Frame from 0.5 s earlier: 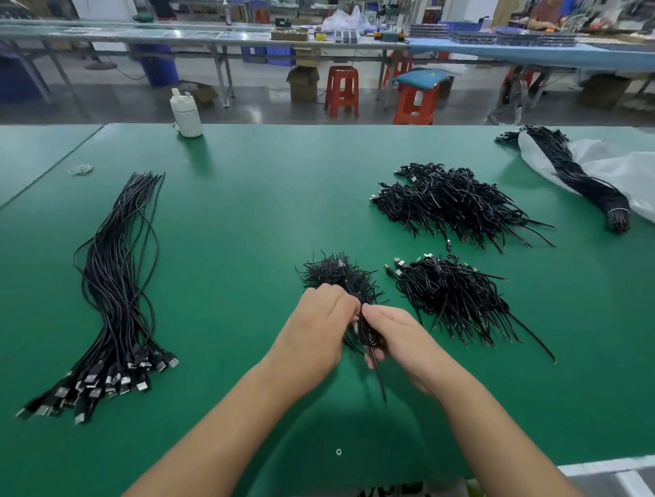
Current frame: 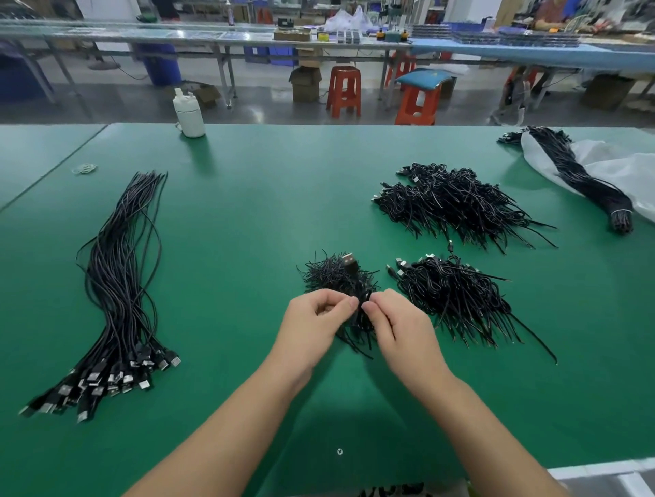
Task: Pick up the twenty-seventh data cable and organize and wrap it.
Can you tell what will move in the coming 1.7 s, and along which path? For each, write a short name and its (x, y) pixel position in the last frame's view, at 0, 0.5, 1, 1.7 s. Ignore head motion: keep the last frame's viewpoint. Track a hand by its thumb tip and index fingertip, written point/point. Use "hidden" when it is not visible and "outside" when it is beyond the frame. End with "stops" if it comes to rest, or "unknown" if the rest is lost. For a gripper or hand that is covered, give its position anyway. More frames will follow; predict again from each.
coiled black USB data cable: (359, 299) (359, 324) (407, 275) (457, 278)
left hand: (354, 297)/(356, 306) (342, 305)/(351, 308) (313, 315)/(313, 302) (274, 328)/(276, 321)
right hand: (367, 301)/(374, 320) (360, 304)/(358, 332) (399, 266)/(407, 291) (446, 263)/(462, 285)

